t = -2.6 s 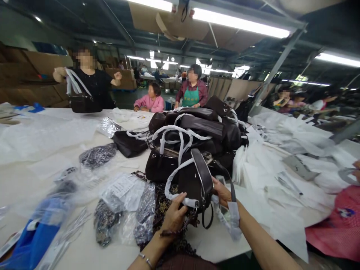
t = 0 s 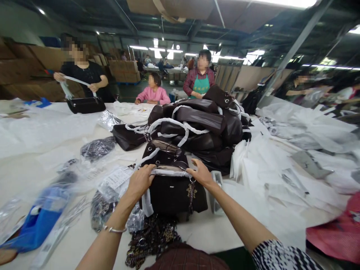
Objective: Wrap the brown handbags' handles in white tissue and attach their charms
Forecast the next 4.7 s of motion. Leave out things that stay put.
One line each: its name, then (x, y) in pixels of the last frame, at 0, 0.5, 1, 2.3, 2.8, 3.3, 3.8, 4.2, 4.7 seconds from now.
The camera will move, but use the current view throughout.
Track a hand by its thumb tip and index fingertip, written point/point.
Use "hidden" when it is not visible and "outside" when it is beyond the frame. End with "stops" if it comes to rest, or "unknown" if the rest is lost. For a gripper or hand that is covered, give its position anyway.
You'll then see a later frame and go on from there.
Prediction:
dark brown handbag with wrapped handles: (175, 193) (173, 198) (172, 194) (167, 192) stops
beaded bag charm: (191, 194) (191, 194) (191, 197) (203, 204) (198, 203) (197, 193) (189, 194) (190, 184) (194, 196)
white tissue sheet: (288, 224) (288, 224) (288, 224) (288, 224) (290, 230) (315, 215) (215, 228) (184, 216) (188, 219)
left hand: (151, 175)/(155, 167) (150, 175)/(156, 176) (148, 150)/(151, 145) (193, 197)/(194, 197) (192, 196)/(190, 194) (194, 184)/(193, 186) (193, 183)/(192, 188) (194, 178)/(194, 179) (193, 197)/(186, 185)
right hand: (189, 171)/(192, 163) (193, 186)/(198, 185) (194, 186)/(196, 186) (255, 202)/(263, 199) (298, 230)/(313, 240) (321, 228)/(319, 219) (225, 217)/(219, 207) (192, 200)/(192, 194) (196, 195)/(193, 204)

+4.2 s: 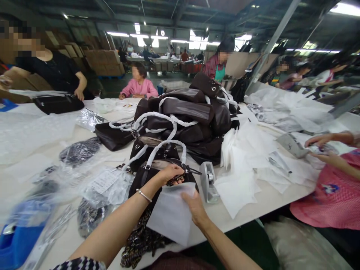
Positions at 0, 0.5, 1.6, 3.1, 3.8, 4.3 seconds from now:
beaded bag charm: (177, 180) (180, 190) hidden (178, 216) hidden hidden
white tissue sheet: (173, 212) (177, 214) (189, 195) (179, 220) (172, 219) (169, 217)
left hand: (184, 172)/(183, 173) (183, 191)/(177, 179) (184, 197)/(183, 193) (183, 191)/(180, 193) (179, 196)/(184, 188) (178, 193)/(180, 191)
right hand: (182, 194)/(183, 187) (185, 189)/(183, 198) (186, 190)/(185, 188) (184, 191)/(187, 192) (180, 191)/(184, 192) (177, 191)/(182, 185)

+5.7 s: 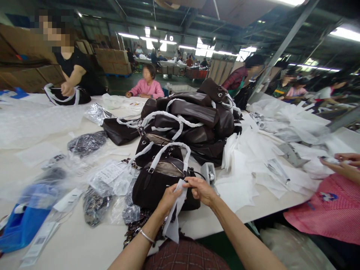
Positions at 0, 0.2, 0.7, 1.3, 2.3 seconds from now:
right hand: (191, 179)/(189, 179) (203, 183)/(203, 184) (185, 190)/(185, 192) (185, 188)/(185, 191) (182, 182)/(185, 188)

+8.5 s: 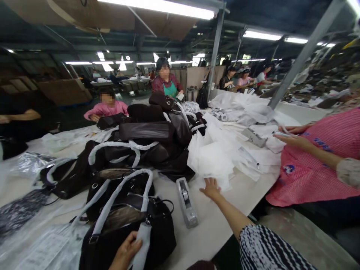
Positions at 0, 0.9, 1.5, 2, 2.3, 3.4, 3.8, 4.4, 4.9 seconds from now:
white tissue sheet: hidden outside (130, 269) outside outside outside outside outside outside
right hand: (202, 191)/(205, 179) (187, 208)/(190, 211) (193, 227)/(194, 231) (182, 240)/(184, 248) (135, 242)/(139, 251) (147, 243)/(150, 242) (146, 239)/(150, 233) (137, 234)/(138, 233) (137, 259)/(142, 265)

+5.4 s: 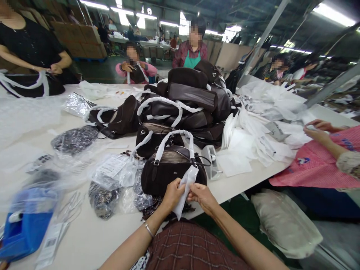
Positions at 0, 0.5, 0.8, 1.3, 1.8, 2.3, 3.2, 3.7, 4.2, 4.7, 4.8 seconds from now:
left hand: (185, 185)/(184, 188) (179, 181)/(179, 177) (177, 193)/(182, 188) (176, 205)/(173, 204) (177, 175)/(180, 183) (183, 189)/(181, 188) (186, 190)/(186, 188) (184, 189)/(185, 187) (183, 191)/(186, 189) (187, 193)/(188, 193) (187, 192)/(188, 194)
right hand: (190, 184)/(188, 190) (192, 176)/(190, 177) (192, 174)/(187, 178) (193, 172)/(187, 177) (194, 174)/(187, 178) (192, 179)/(184, 181) (189, 186)/(192, 193) (186, 190)/(186, 195) (183, 192)/(186, 198) (186, 196)/(190, 200) (186, 194)/(190, 199)

